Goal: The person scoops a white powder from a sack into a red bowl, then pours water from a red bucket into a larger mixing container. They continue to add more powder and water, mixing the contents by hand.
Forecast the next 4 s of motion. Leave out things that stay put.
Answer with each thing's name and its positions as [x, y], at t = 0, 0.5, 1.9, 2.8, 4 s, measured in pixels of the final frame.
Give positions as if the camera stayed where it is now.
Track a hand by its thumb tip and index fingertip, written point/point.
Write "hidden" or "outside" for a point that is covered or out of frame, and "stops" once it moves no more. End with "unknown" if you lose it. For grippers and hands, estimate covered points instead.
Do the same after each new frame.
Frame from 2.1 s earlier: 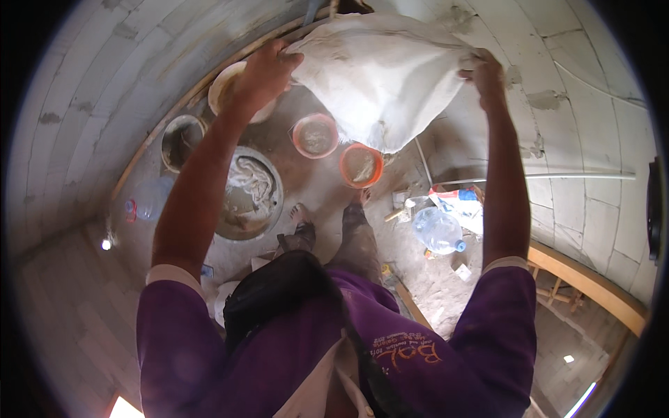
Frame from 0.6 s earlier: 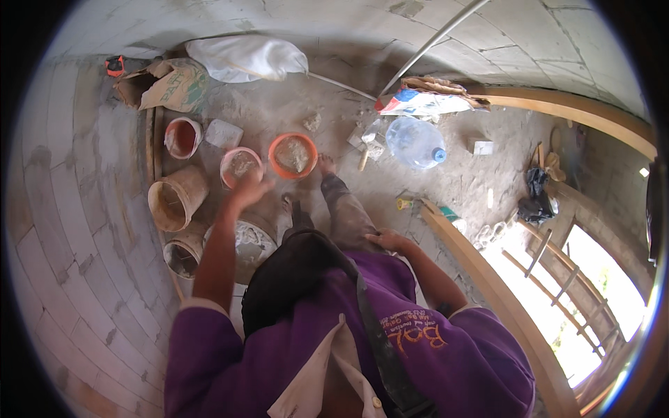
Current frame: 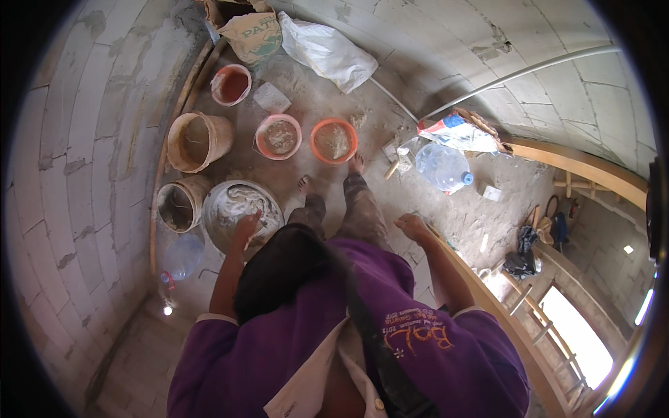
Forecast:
pink bucket of powder: [278, 137] [278, 137] [280, 135] [288, 175] [284, 162]
orange bucket of powder: [333, 141] [333, 141] [333, 139] [325, 118] [322, 126]
left hand: [263, 216]/[258, 217] [258, 171]/[243, 168] [261, 140]/[263, 140] [277, 183]/[278, 192] [277, 168]/[277, 174]
right hand: [396, 222]/[400, 221] [372, 188]/[376, 185] [343, 143]/[342, 141] [324, 136]/[326, 137] [316, 132]/[319, 132]

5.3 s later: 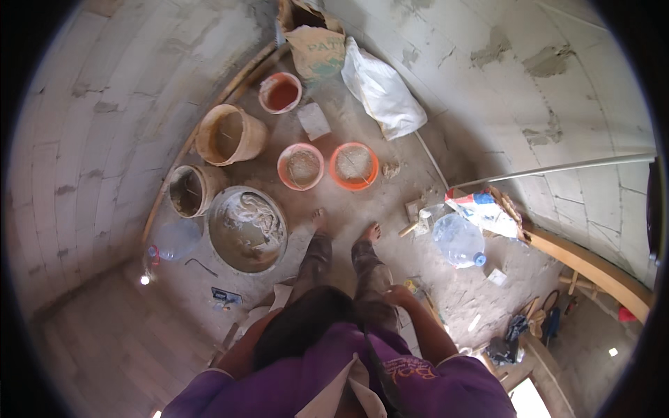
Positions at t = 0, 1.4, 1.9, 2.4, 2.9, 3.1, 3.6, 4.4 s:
left hand: [284, 321]/[282, 317] [254, 306]/[257, 310] [258, 307]/[258, 309] [248, 285]/[246, 287] [245, 270]/[243, 271] [243, 276]/[241, 278] [263, 303]/[262, 303] [314, 339]/[317, 329]
right hand: [382, 294]/[388, 291] [386, 331]/[387, 328] [381, 332]/[384, 329] [356, 337]/[356, 330] [372, 325]/[375, 327] [373, 332]/[372, 333] [390, 322]/[398, 315] [430, 241]/[435, 234]

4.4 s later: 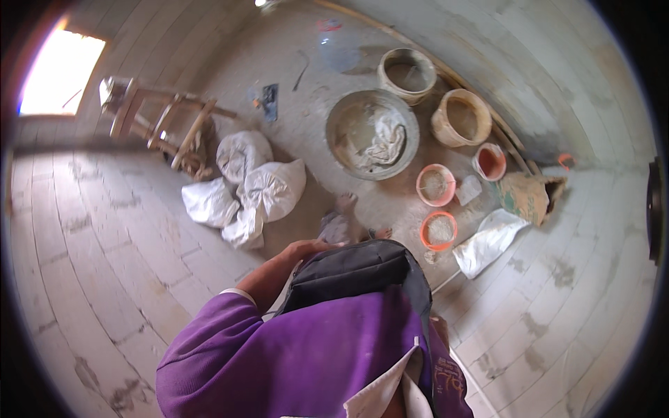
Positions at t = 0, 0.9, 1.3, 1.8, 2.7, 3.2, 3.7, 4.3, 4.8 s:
clear water jug with red handle: [338, 48] [338, 48] [338, 48] [338, 48] [338, 48] [346, 42] [344, 42] [339, 55] [304, 59]
small blue jug cap: hidden hidden hidden hidden [375, 96] [375, 96] [369, 133] [357, 204] [344, 214]
left hand: [333, 256]/[337, 252] [286, 197]/[293, 205] [271, 162]/[278, 170] [295, 148]/[297, 152] [336, 34]/[338, 23] [339, 33]/[340, 25] [338, 33]/[339, 24] [319, 50]/[322, 40] [293, 41]/[289, 30]
right hand: [426, 319]/[428, 320] [400, 260]/[403, 267] [395, 246]/[396, 252] [419, 180]/[422, 183] [330, 182]/[336, 187] [362, 89]/[368, 94] [358, 97]/[367, 102] [345, 201]/[358, 201] [333, 209]/[339, 218]

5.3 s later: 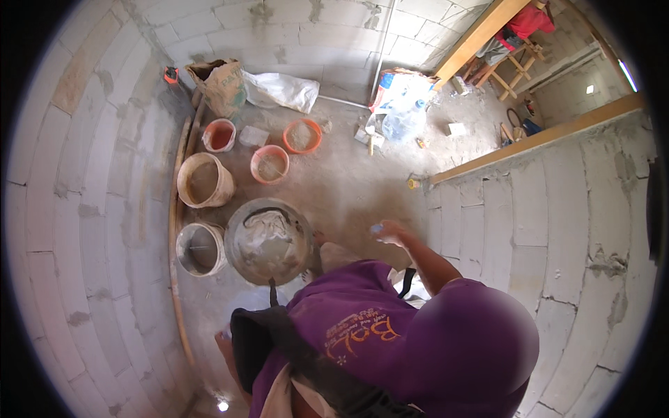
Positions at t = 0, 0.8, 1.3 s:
clear water jug with red handle: [249, 306] [296, 201] [347, 187]
small blue jug cap: [376, 228] [321, 216] [362, 171]
left hand: [232, 325]/[223, 323] [278, 198]/[281, 194] [351, 169]/[351, 164]
right hand: [368, 235]/[371, 232] [320, 230]/[319, 196] [368, 185]/[362, 167]

